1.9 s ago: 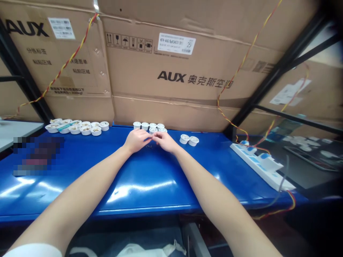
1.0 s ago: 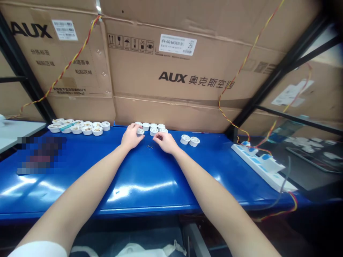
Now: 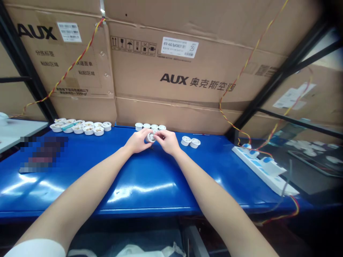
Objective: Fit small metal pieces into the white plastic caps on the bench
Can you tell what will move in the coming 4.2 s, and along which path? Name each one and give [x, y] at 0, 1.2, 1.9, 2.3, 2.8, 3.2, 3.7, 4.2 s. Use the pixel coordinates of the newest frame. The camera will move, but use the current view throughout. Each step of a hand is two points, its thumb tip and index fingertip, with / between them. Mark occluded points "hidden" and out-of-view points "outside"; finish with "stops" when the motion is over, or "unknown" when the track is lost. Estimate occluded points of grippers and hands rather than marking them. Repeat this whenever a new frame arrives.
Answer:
white plastic cap: [151, 137] [152, 138] [164, 135] [177, 139] [182, 139] stops
white plastic cap: [155, 132] [155, 132] [155, 132] [155, 132] [155, 133] [145, 134] stops
left hand: [151, 142]/[154, 134] [152, 143]/[155, 134] [153, 141]/[155, 132] [152, 142]/[155, 136] [146, 134]/[150, 132] [146, 137]/[150, 132] [145, 136]/[148, 131] [145, 137]/[146, 130]
right hand: [154, 136]/[155, 138] [153, 137]/[154, 135] [159, 139]/[163, 135] [174, 138]/[181, 139] [155, 139]/[154, 132] [154, 140]/[151, 138] [154, 145]/[152, 145] [153, 145]/[151, 145]

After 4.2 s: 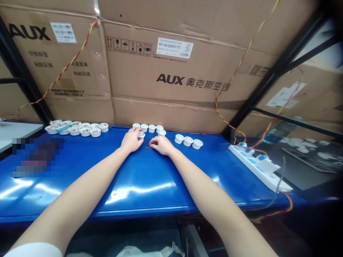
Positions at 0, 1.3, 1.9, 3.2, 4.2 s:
white plastic cap: [141, 135] [141, 136] [140, 135] [148, 137] [149, 137]
left hand: [142, 138]/[143, 131] [143, 140]/[144, 133] [142, 140]/[143, 132] [151, 139]/[151, 134] [149, 139]/[151, 132]
right hand: [150, 145]/[149, 146] [151, 139]/[150, 141] [151, 139]/[151, 140] [149, 137]/[152, 139] [145, 143]/[150, 134]

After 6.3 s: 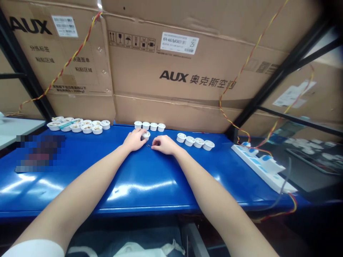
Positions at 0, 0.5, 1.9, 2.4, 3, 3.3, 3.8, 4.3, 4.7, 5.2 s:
left hand: [147, 139]/[148, 133] [147, 139]/[148, 132] [147, 140]/[147, 133] [149, 140]/[152, 131] [149, 141]/[153, 133] stops
right hand: [152, 147]/[153, 147] [155, 145]/[155, 143] [155, 144]/[154, 144] [153, 137]/[153, 137] stops

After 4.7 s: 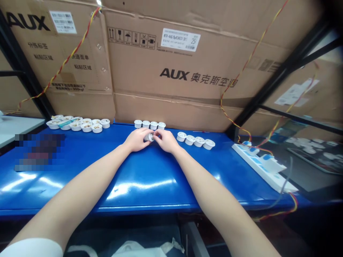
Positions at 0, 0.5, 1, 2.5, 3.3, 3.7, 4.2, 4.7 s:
white plastic cap: [150, 137] [150, 136] [151, 136] [151, 134] [153, 131] [164, 129] [171, 136] [174, 137]
white plastic cap: [138, 124] [138, 124] [138, 124] [138, 124] [138, 124] [139, 123] [136, 125] [135, 131]
left hand: [150, 141]/[154, 133] [151, 141]/[154, 133] [151, 141]/[154, 132] [152, 140]/[154, 129] [151, 137]/[154, 129] [139, 129]/[142, 122] [138, 129]/[137, 124] [139, 134]/[138, 130]
right hand: [154, 137]/[154, 138] [154, 136]/[153, 137] [154, 134]/[153, 135] [155, 133]/[154, 134] [150, 137]/[153, 128] [159, 131]/[162, 126] [169, 136]/[169, 132] [143, 141]/[142, 140]

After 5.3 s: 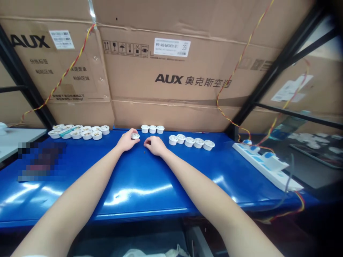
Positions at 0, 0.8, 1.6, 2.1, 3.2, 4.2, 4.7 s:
white plastic cap: [135, 136] hidden [144, 138] [144, 140] [160, 137] [170, 138] [175, 139]
white plastic cap: [160, 129] [160, 129] [160, 129] [160, 129] [160, 129] [160, 130] [145, 134]
left hand: [139, 140]/[138, 135] [147, 139]/[146, 140] [145, 143]/[147, 133] [147, 144]/[148, 136] [147, 143]/[146, 132] [147, 142]/[149, 137] [141, 141]/[148, 132]
right hand: [145, 145]/[144, 146] [147, 139]/[146, 140] [147, 138]/[146, 139] [147, 140]/[147, 140] [156, 138]/[159, 132] [160, 138]/[162, 132] [151, 143]/[149, 131]

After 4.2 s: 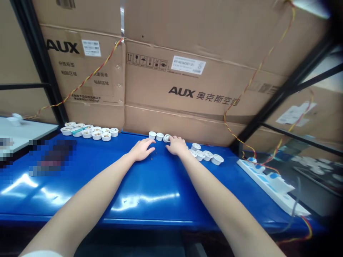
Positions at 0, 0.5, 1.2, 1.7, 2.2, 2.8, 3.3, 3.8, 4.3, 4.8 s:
white plastic cap: [167, 138] [153, 141] [149, 143] [148, 146] [152, 147] [154, 148] [155, 148] [155, 147] [167, 146] [176, 145]
left hand: [154, 148]/[156, 143] [148, 147]/[156, 139] [149, 148]/[152, 141] [147, 150]/[153, 143] [152, 152]/[156, 144] [156, 152]/[159, 144] [158, 153]/[159, 144] [156, 152]/[159, 142] stops
right hand: [166, 146]/[169, 140] [157, 149]/[156, 138] [158, 150]/[154, 149] [156, 154]/[154, 153] [157, 150]/[157, 151] [157, 145]/[157, 147] [157, 145]/[157, 148] [152, 151]/[154, 141] [163, 148]/[166, 143] [173, 147]/[175, 144]

